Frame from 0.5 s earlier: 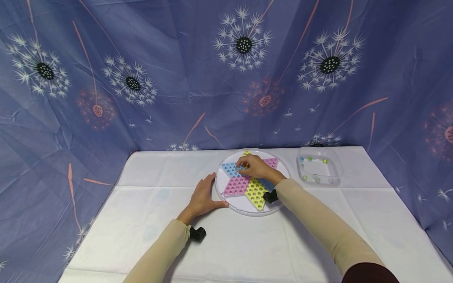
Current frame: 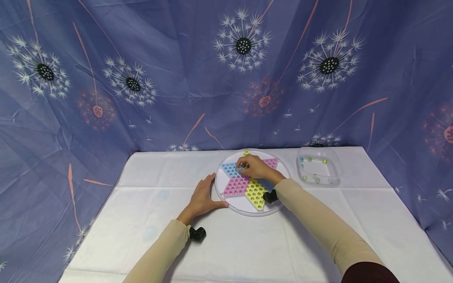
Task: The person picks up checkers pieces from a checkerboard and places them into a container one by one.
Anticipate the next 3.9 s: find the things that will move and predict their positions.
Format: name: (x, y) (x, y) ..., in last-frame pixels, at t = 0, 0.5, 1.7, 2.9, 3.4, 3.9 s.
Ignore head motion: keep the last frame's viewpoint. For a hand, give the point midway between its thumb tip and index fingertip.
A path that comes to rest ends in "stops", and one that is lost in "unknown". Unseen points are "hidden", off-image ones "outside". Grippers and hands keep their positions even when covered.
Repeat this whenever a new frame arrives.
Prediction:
small glass checkers marble: (239, 168) (238, 168) (238, 160) (248, 157) (260, 154) (282, 151)
right hand: (241, 171) (241, 171) (242, 162) (252, 159) (264, 157) (286, 153)

